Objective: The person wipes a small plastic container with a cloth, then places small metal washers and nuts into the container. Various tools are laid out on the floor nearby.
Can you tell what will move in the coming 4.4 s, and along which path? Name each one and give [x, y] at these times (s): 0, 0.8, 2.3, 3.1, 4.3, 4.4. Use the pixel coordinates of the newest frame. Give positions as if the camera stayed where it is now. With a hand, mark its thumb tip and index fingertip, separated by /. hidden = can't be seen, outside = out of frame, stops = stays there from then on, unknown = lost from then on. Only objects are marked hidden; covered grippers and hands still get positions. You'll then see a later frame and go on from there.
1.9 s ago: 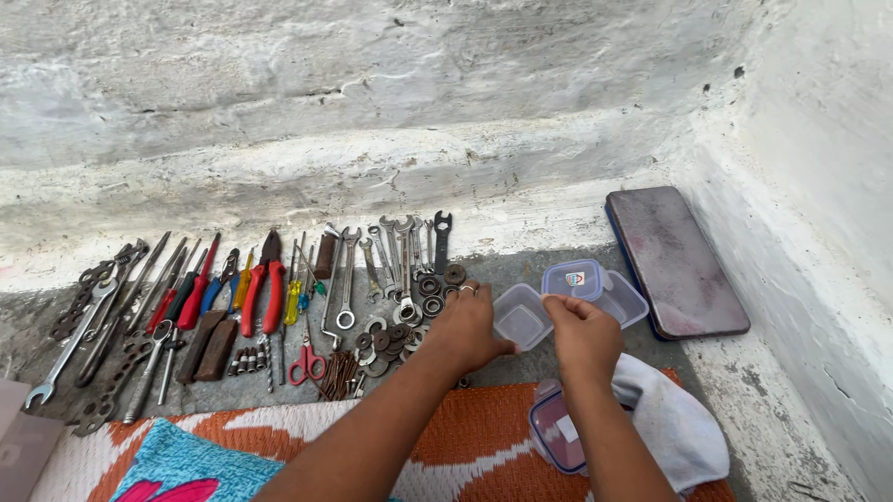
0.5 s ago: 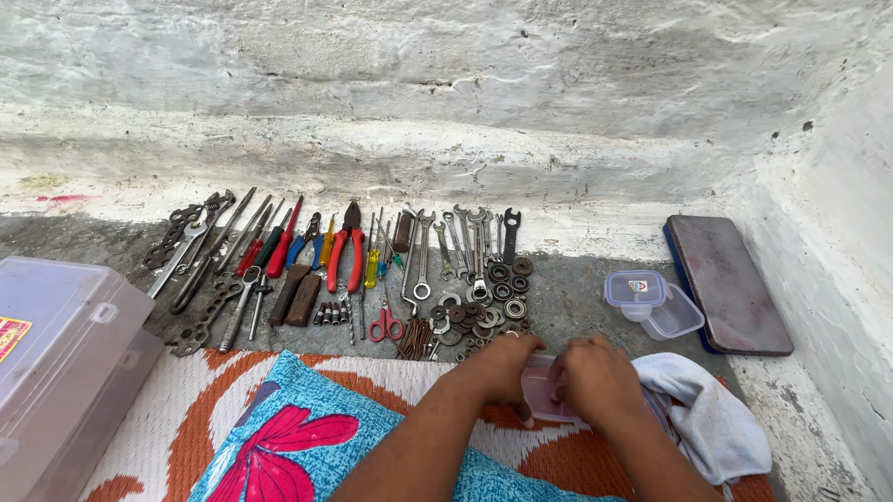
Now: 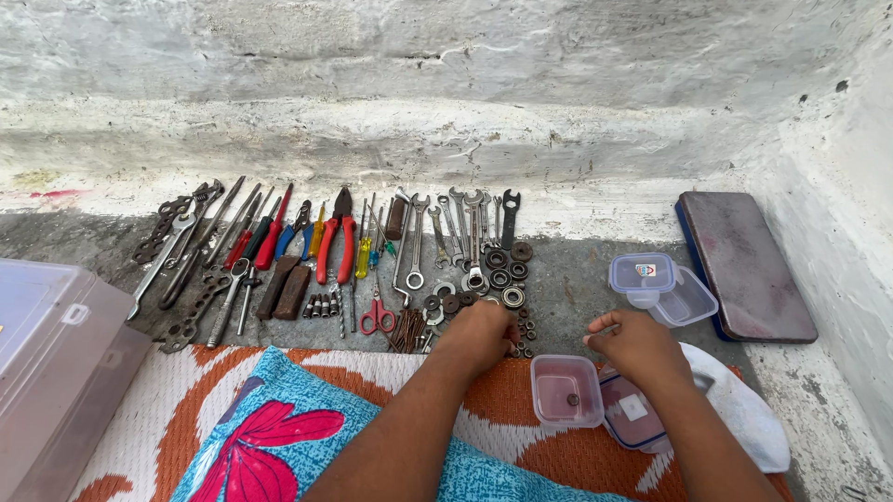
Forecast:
left hand: [504, 348]/[512, 341] [515, 350]/[507, 337] [520, 335]/[516, 326] [492, 337]/[495, 330] [565, 375]/[561, 366] [571, 362]/[564, 351]
right hand: [589, 344]/[595, 336] [585, 341]/[584, 340] [570, 370]/[590, 353] [573, 366]/[593, 340] [584, 357]/[591, 349] [591, 365]/[592, 356]

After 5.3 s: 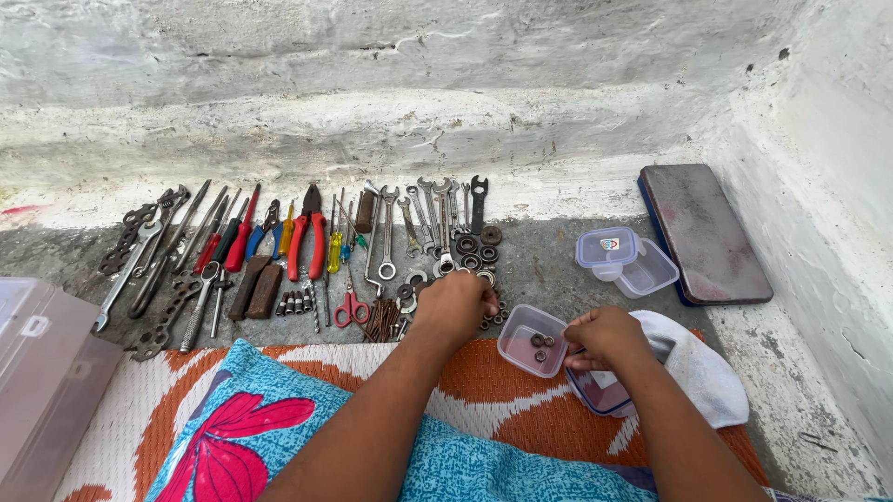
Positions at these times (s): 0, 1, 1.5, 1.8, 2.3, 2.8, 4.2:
left hand: [490, 309]/[487, 313] [460, 331]/[454, 320] [451, 325]/[454, 317] [465, 325]/[465, 322] [513, 320]/[512, 295] [527, 317]/[530, 312] [499, 330]/[493, 323]
right hand: [568, 335]/[570, 335] [560, 323]/[565, 326] [558, 325]/[565, 327] [558, 323]/[562, 325] [555, 322]/[557, 325] [553, 326]/[559, 319] [554, 323]/[553, 311]

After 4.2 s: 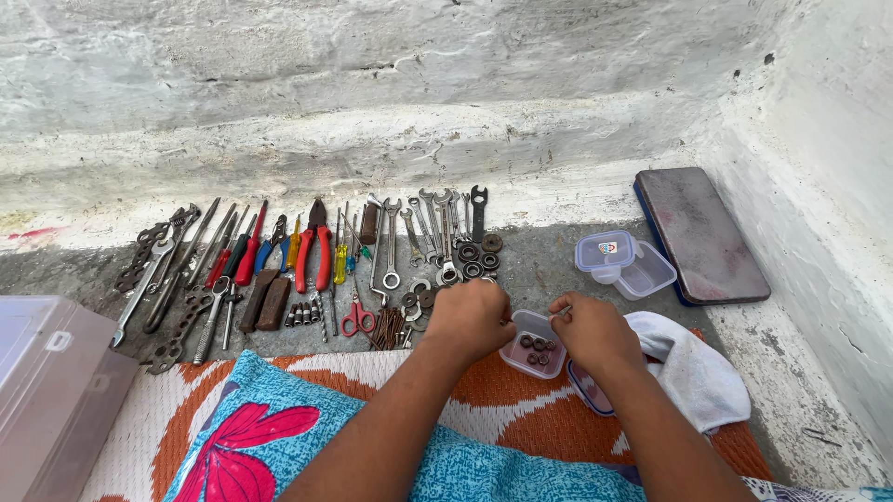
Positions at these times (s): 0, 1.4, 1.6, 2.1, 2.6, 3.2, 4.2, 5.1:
left hand: [503, 331]/[497, 325] [439, 329]/[435, 314] [493, 329]/[481, 322] [514, 348]/[515, 336] [446, 328]/[444, 315] [432, 327]/[428, 314] [449, 308]/[441, 305] [528, 353]/[531, 350]
right hand: [556, 323]/[555, 311] [551, 328]/[549, 316] [554, 326]/[551, 314] [549, 324]/[546, 313] [535, 355]/[527, 355] [527, 364]/[518, 359] [526, 356]/[516, 362] [549, 294]/[552, 289]

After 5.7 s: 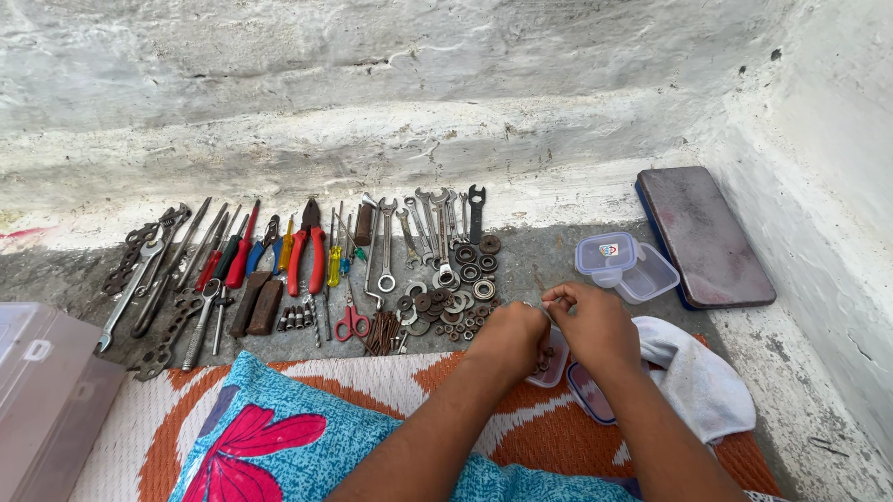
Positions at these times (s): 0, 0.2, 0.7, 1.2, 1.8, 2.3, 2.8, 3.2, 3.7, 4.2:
left hand: [533, 350]/[537, 348] [502, 307]/[497, 302] [446, 327]/[446, 320] [455, 341]/[456, 330] [523, 329]/[521, 305] [527, 333]/[538, 315] [459, 326]/[461, 324] [466, 328]/[470, 322] [508, 346]/[499, 333] [510, 329]/[499, 327]
right hand: [549, 307]/[547, 298] [546, 314]/[544, 307] [532, 322]/[530, 314] [546, 314]/[542, 306] [559, 345]/[533, 339] [561, 327]/[553, 319] [543, 332]/[528, 324] [546, 328]/[532, 322] [558, 322]/[543, 315] [543, 337]/[539, 327]

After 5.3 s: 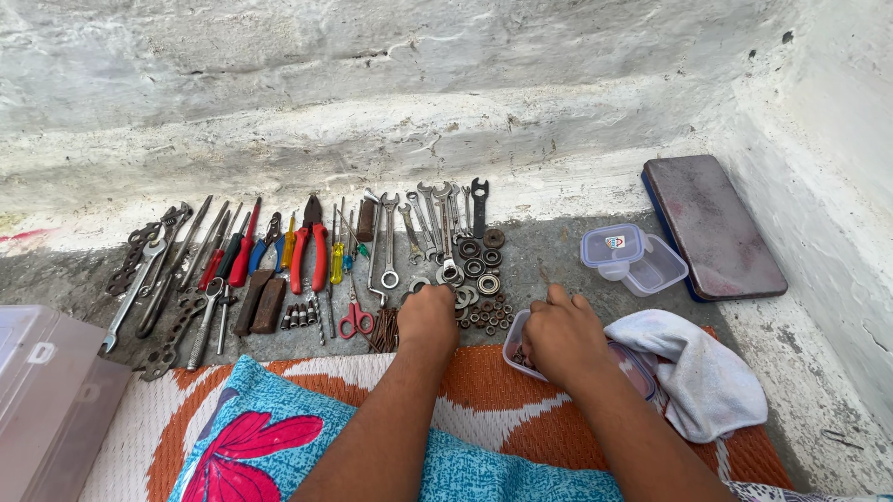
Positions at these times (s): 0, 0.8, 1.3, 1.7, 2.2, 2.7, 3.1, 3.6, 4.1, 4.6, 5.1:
left hand: [438, 323]/[441, 314] [534, 357]/[523, 346] [451, 309]/[450, 307] [443, 317]/[440, 307] [444, 320]/[445, 309] [448, 323]/[444, 311] [454, 326]/[444, 310] [460, 320]/[445, 303] [470, 313]/[452, 301] [530, 351]/[522, 329] [524, 336]/[520, 330]
right hand: [534, 357]/[537, 358] [549, 317]/[548, 303] [536, 365]/[534, 353] [539, 362]/[534, 349] [549, 360]/[548, 354] [543, 349]/[542, 346] [544, 353]/[544, 352] [533, 366]/[530, 353] [544, 357]/[546, 357] [555, 313]/[561, 303] [551, 331]/[552, 320]

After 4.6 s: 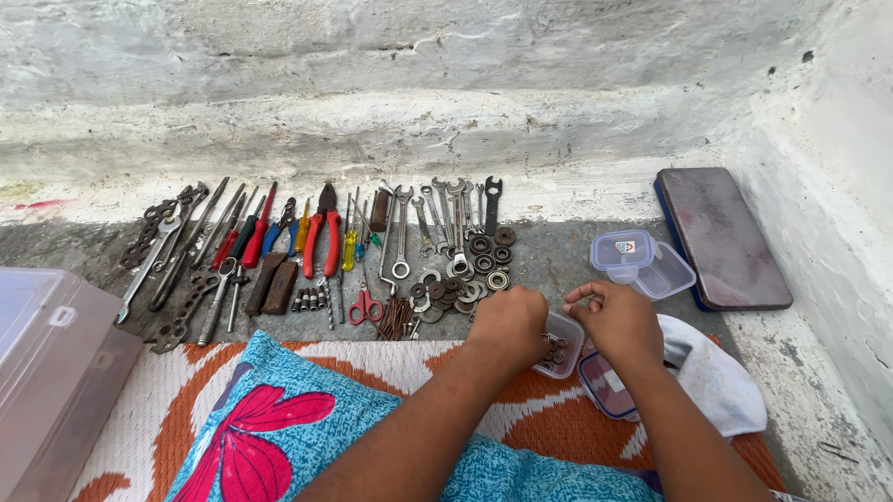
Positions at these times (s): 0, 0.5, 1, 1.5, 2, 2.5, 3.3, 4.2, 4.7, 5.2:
left hand: [539, 346]/[532, 325] [534, 332]/[530, 326] [479, 315]/[482, 315] [499, 314]/[494, 313] [505, 311]/[503, 310] [543, 329]/[534, 328] [545, 356]/[550, 356] [529, 315]/[535, 312] [499, 307]/[508, 305] [488, 309]/[490, 309]
right hand: [565, 311]/[571, 301] [561, 328]/[562, 318] [556, 323]/[557, 314] [566, 364]/[563, 363] [559, 364]/[556, 359] [549, 342]/[551, 320] [571, 338]/[574, 321] [582, 358]/[583, 337] [584, 344]/[580, 337] [576, 339]/[572, 339]

